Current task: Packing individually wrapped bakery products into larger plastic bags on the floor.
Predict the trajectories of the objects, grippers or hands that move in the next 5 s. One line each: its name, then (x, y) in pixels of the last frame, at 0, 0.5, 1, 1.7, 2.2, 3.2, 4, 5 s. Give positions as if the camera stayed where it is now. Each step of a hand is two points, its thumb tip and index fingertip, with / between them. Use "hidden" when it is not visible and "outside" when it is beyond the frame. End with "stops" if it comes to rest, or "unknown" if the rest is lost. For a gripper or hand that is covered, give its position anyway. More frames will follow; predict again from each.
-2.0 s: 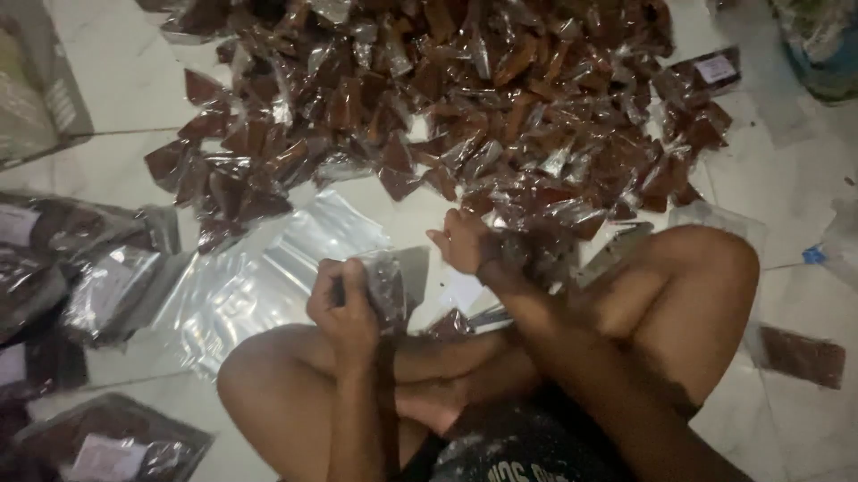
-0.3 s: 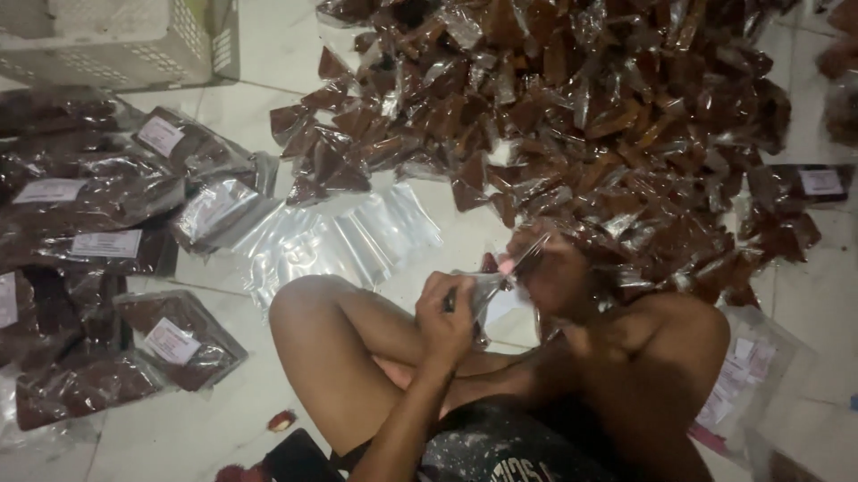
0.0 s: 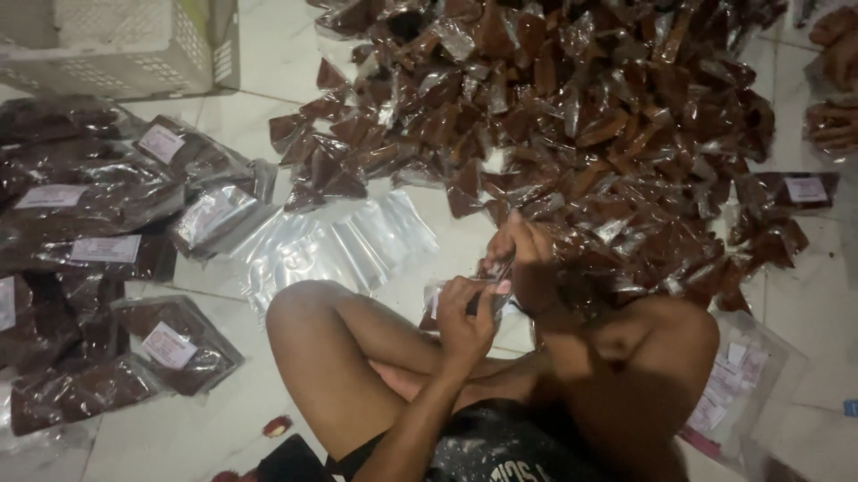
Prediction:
metal stapler with pink tip: (501, 272) (515, 279) (535, 259) (513, 280) (518, 271) hidden hidden hidden
clear plastic packing bag: hidden hidden hidden hidden hidden (377, 245) (460, 304) (455, 277)
left hand: (496, 286)/(497, 293) (497, 284)/(497, 289) (497, 288)/(495, 292) (496, 293)/(496, 292) (490, 295)/(490, 299) (382, 253)/(369, 247) (483, 341)/(472, 285) (455, 308)/(440, 262)
right hand: (515, 214)/(507, 240) (528, 237)/(516, 261) (557, 212)/(532, 237) (564, 349)/(584, 389) (536, 242)/(527, 255) (545, 265)/(534, 264) (475, 327)/(468, 325) (463, 276)/(461, 283)

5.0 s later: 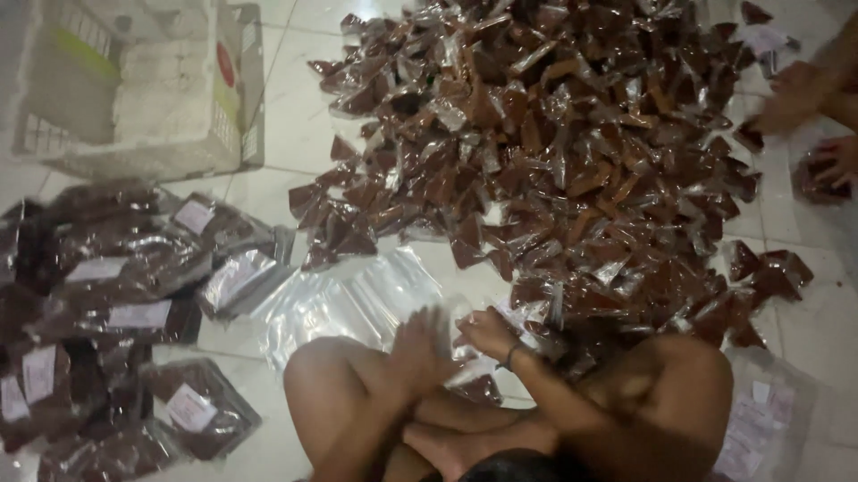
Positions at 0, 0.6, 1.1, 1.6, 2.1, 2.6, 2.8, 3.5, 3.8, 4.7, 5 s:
clear plastic packing bag: (453, 328) (465, 336) (464, 344) (453, 336) (449, 341) (455, 337) (453, 332) (445, 316) (448, 318) (451, 332) (457, 333)
wrapped brown triangular cake: hidden hidden (474, 244) (474, 244) (466, 262) (470, 293) (458, 295) (461, 294) (461, 294) (469, 305) (465, 333)
wrapped brown triangular cake: hidden hidden hidden hidden hidden hidden (502, 241) (495, 248) (482, 351) (483, 314) (475, 339)
left hand: (454, 357)/(437, 314) (497, 379)/(468, 314) (463, 366)/(463, 363) (454, 343)/(453, 338) (456, 351)/(453, 338) (455, 352)/(459, 335) (453, 355)/(459, 346) (441, 337)/(453, 330) (446, 339)/(459, 318) (448, 347)/(458, 331) (451, 351)/(459, 319)
right hand: (462, 326)/(461, 333) (477, 338)/(477, 333) (469, 322)/(469, 323) (572, 200)/(575, 179) (460, 273)/(468, 259) (486, 300)/(485, 296) (471, 306)/(468, 296) (488, 244)/(497, 248) (469, 363)/(482, 343) (474, 311)/(461, 301) (479, 358)/(478, 321)

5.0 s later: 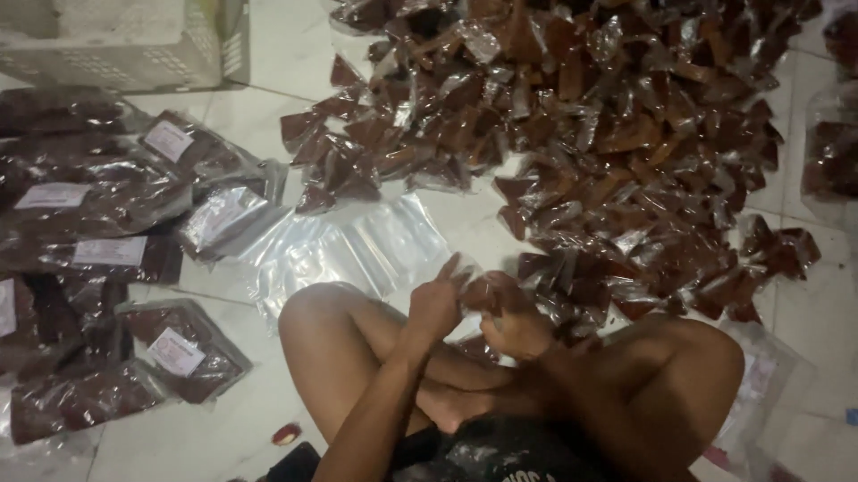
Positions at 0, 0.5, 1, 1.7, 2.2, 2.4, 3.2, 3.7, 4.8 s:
clear plastic packing bag: (464, 285) (473, 283) (465, 273) (466, 288) (467, 282) (467, 284) (453, 279) (444, 281) (449, 264)
wrapped brown triangular cake: (479, 289) (474, 275) (468, 265) (467, 260) (465, 257) (467, 259) (454, 266) (445, 269) (448, 249)
wrapped brown triangular cake: (484, 295) (476, 284) (468, 276) (468, 285) (470, 282) (471, 284) hidden hidden hidden
wrapped brown triangular cake: hidden hidden (527, 194) (542, 188) (502, 264) (503, 275) (482, 266) (477, 300) (465, 287)
left hand: (456, 304)/(467, 271) (477, 309)/(489, 283) (471, 299)/(476, 277) (452, 273)/(478, 262) (457, 269)/(479, 256) (455, 275)/(480, 263) (474, 299)/(435, 257) (447, 298)/(424, 264) (453, 307)/(433, 276)
right hand: (486, 313)/(489, 276) (492, 297)/(501, 274) (516, 233)/(526, 219) (538, 194)/(551, 181) (508, 292)/(516, 284) (507, 305)/(521, 255) (493, 282)/(490, 259) (485, 319)/(488, 285) (470, 299)/(467, 278)

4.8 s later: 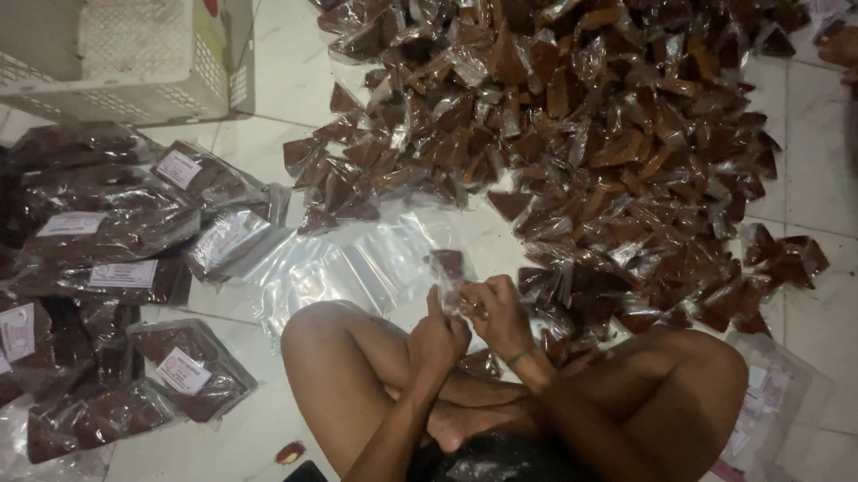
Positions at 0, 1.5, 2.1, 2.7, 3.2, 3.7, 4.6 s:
wrapped brown triangular cake: (446, 264) (458, 262) (453, 257) (457, 261) (452, 251) (446, 246) (442, 241)
wrapped brown triangular cake: (466, 301) (468, 286) (460, 284) (465, 286) (458, 274) (451, 270) (451, 266)
wrapped brown triangular cake: (508, 204) (508, 204) (508, 204) (508, 204) (508, 204) (471, 221) (472, 227)
wrapped brown triangular cake: hidden hidden hidden hidden hidden (500, 216) (473, 315)
left hand: (454, 321)/(434, 290) (467, 309)/(465, 280) (467, 308)/(449, 280) (494, 319)/(493, 333) (479, 319)/(470, 321) (476, 328)/(469, 310) (479, 310)/(475, 310)
right hand: (472, 313)/(468, 292) (479, 302)/(492, 276) (465, 308)/(475, 279) (474, 311)/(477, 278) (531, 240)/(535, 213) (493, 251)/(494, 236) (504, 223)/(505, 200)

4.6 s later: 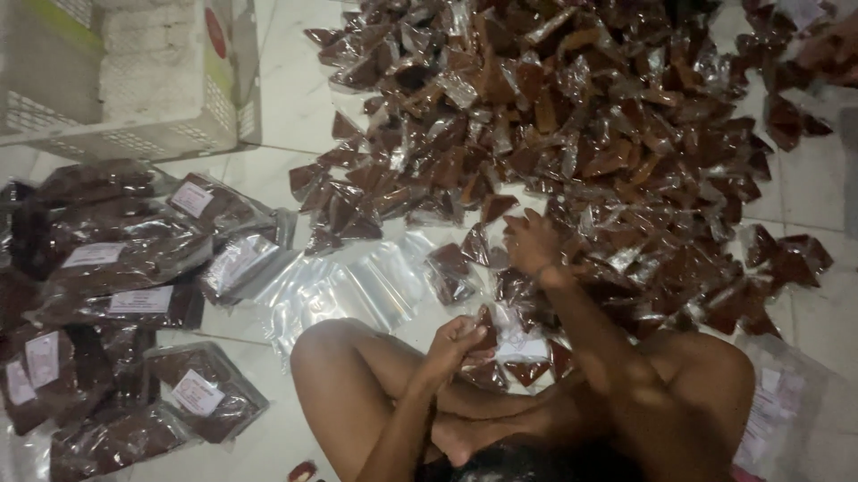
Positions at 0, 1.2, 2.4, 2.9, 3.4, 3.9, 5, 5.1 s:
clear plastic packing bag: (454, 284) (458, 287) (439, 265) (439, 272) (444, 278) (443, 275) (447, 282) (447, 285)
wrapped brown triangular cake: (446, 262) (450, 264) (433, 244) (434, 241) (437, 247) (436, 244) (440, 256) (439, 257)
wrapped brown triangular cake: (480, 335) (463, 315) hidden hidden hidden hidden hidden hidden
wrapped brown triangular cake: (517, 234) (509, 295) (497, 288) (504, 323) (490, 335) (488, 327) (473, 324) (469, 312)
left hand: (485, 329)/(482, 329) (448, 313)/(460, 308) (473, 308)/(465, 278) (457, 342)/(458, 327) (467, 353)/(471, 312) (475, 347)/(481, 307) (470, 357)/(474, 315) (481, 355)/(485, 317)
right hand: (507, 242)/(507, 220) (525, 297)/(514, 283) (502, 311)/(495, 295) (500, 340)/(496, 309) (488, 350)/(485, 313) (485, 335)/(488, 317) (480, 332)/(476, 308) (478, 324)/(481, 325)

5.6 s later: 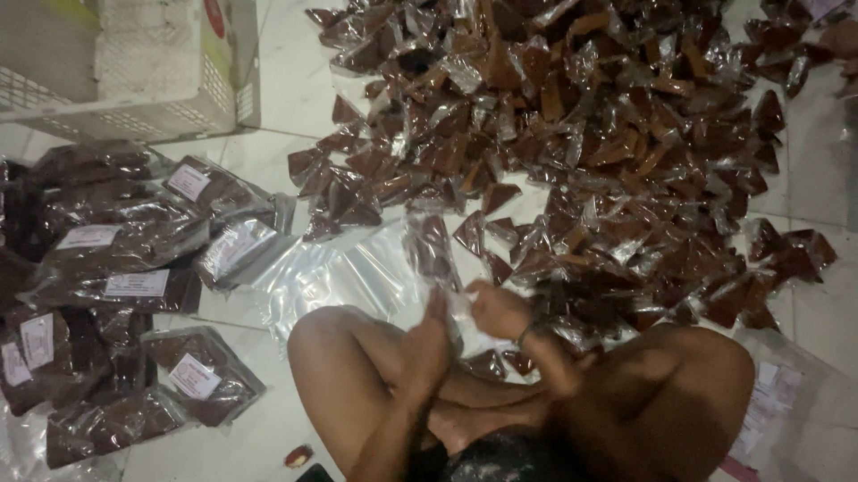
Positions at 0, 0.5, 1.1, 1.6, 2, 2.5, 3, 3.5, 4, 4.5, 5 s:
clear plastic packing bag: (434, 261) (426, 254) (430, 260) (421, 262) (428, 259) (423, 265) (428, 265) (426, 264) (428, 268) (426, 277) (439, 276)
wrapped brown triangular cake: (428, 230) (418, 224) (424, 229) (413, 230) (421, 226) (416, 232) (423, 231) (420, 229) (420, 232) (410, 249) (430, 243)
wrapped brown triangular cake: (471, 233) (471, 233) (466, 259) (474, 292) (482, 273) (478, 338) (461, 322) (448, 321) (437, 294) (439, 293) (447, 294)
left hand: (441, 313)/(438, 295) (470, 325)/(462, 297) (453, 319)/(457, 302) (468, 325)/(468, 319) (449, 331)/(446, 312) (446, 336)/(413, 301) (443, 339)/(416, 301) (438, 336)/(425, 305) (458, 330)/(460, 322) (456, 328)/(449, 326) (469, 327)/(463, 324)
right hand: (475, 310)/(469, 293) (474, 302)/(467, 296) (460, 265)/(466, 251) (473, 305)/(482, 278) (478, 292)/(474, 263) (485, 367)/(478, 338) (459, 336)/(471, 314) (445, 325)/(444, 312) (457, 323)/(463, 290) (478, 327)/(465, 298) (551, 328)/(570, 322)

